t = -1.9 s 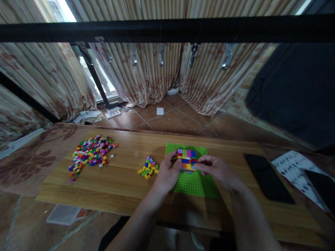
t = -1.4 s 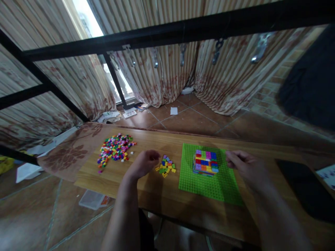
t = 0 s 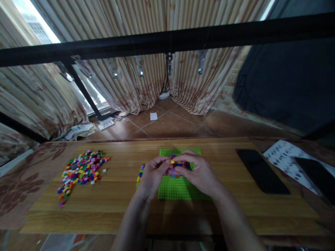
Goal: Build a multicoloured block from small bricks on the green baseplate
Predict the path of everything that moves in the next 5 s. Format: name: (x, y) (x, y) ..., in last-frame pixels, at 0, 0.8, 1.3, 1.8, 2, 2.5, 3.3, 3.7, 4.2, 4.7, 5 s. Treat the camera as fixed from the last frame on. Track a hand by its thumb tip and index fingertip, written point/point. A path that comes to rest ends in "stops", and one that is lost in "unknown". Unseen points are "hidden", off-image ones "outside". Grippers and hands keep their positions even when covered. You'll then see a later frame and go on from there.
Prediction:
yellow brick: (172, 162) hidden hidden (182, 162) (182, 162) (181, 162) hidden hidden (182, 162) stops
left hand: (175, 160)/(174, 164) (170, 160)/(167, 152) (176, 162)/(173, 154) (178, 161)/(175, 155) (177, 161)/(175, 155) (177, 161)/(175, 155) (177, 162)/(174, 155) (173, 160)/(172, 154) (138, 164)/(139, 165) (138, 173)/(144, 172) (138, 174)/(143, 173)
right hand: (176, 167)/(172, 163) (184, 161)/(182, 163) (183, 161)/(181, 161) (184, 156)/(184, 154) (184, 155)/(184, 153) (181, 158)/(182, 154) (181, 159)/(181, 155) (181, 158)/(181, 154) (187, 154)/(187, 153) stops

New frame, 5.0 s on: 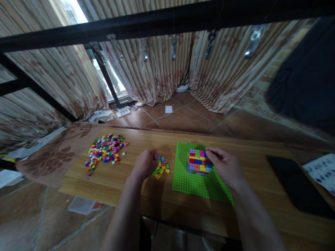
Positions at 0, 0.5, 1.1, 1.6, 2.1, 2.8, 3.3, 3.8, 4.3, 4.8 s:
blue brick: hidden hidden hidden hidden (139, 191) (135, 189) (194, 155) (196, 157) hidden hidden
left hand: (154, 161)/(158, 162) (153, 166)/(158, 162) (154, 164)/(159, 159) (151, 162)/(154, 153) (147, 160)/(148, 160) (142, 192)/(143, 192) (197, 159)/(199, 156) (196, 160)/(201, 156) (202, 160)/(208, 158) (201, 161)/(207, 153)
right hand: (206, 151)/(204, 150) (206, 152)/(203, 151) (206, 152)/(203, 151) (206, 151)/(203, 151) (208, 152)/(206, 151) (215, 149)/(211, 148) (221, 147)/(215, 147) (220, 146)/(216, 146) (218, 148)/(213, 146) (209, 153)/(208, 147)

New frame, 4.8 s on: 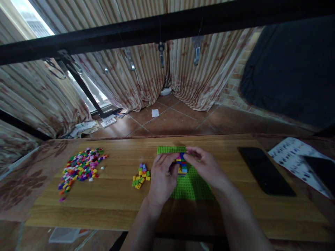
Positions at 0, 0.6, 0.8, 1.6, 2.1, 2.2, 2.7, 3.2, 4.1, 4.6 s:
lavender brick: hidden hidden hidden hidden hidden hidden hidden hidden (144, 166) (175, 165)
left hand: (177, 165)/(181, 156) (174, 164)/(178, 154) (173, 162)/(177, 153) (169, 160)/(174, 153) (145, 159)/(148, 154) (140, 161)/(144, 155) (136, 173)/(140, 173) (136, 171)/(145, 165) (143, 166)/(145, 164) (174, 169)/(179, 165)
right hand: (184, 156)/(184, 150) (179, 160)/(179, 152) (179, 160)/(179, 152) (185, 152)/(184, 150) (190, 148)/(189, 149) (189, 149)/(189, 149) (186, 150)/(186, 150) stops

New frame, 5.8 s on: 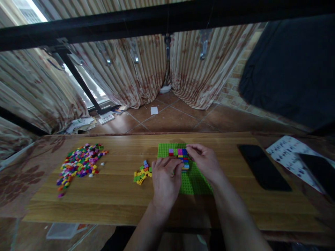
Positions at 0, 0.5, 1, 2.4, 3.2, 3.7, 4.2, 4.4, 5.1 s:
left hand: (182, 164)/(183, 165) (180, 166)/(183, 164) (179, 166)/(183, 165) (139, 165)/(144, 162) (143, 162)/(146, 164) (143, 158)/(146, 153) (141, 160)/(144, 158) (141, 162)/(146, 159) (137, 171)/(142, 169)
right hand: (187, 147)/(185, 147) (186, 147)/(185, 147) (182, 159)/(180, 148) (185, 148)/(185, 148) stops

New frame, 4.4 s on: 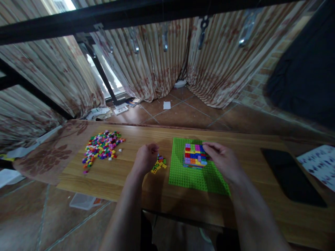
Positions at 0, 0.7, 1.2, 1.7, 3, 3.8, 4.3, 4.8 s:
lime green brick: hidden hidden (155, 155) (190, 155) (195, 157) stops
left hand: (156, 152)/(160, 151) (152, 160)/(156, 159) (154, 157)/(157, 156) (189, 160)/(192, 159) (195, 160)/(196, 161) (194, 160)/(196, 161) (163, 149)/(167, 149) (162, 166)/(168, 166)
right hand: (203, 145)/(201, 145) (203, 145)/(201, 145) (202, 146)/(201, 145) (202, 145)/(200, 145) (202, 146)/(199, 145) (196, 154)/(196, 143) (204, 146)/(203, 144) (204, 145)/(203, 144)

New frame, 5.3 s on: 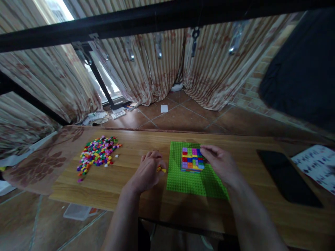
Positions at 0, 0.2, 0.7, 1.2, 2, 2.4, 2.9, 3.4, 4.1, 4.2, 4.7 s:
yellow brick: (164, 170) (171, 165) (192, 165) (192, 164) (187, 156) stops
purple brick: hidden hidden hidden hidden hidden hidden hidden hidden (156, 160) (156, 160) (161, 154)
left hand: (161, 172)/(165, 172) (171, 167)/(174, 168) (191, 165)/(195, 166) (191, 165)/(194, 166) (187, 159)/(189, 158) (184, 159)/(186, 157) (149, 161)/(153, 158) (150, 158)/(155, 158) (156, 163)/(164, 164) (157, 164)/(163, 164) (162, 157)/(163, 158)

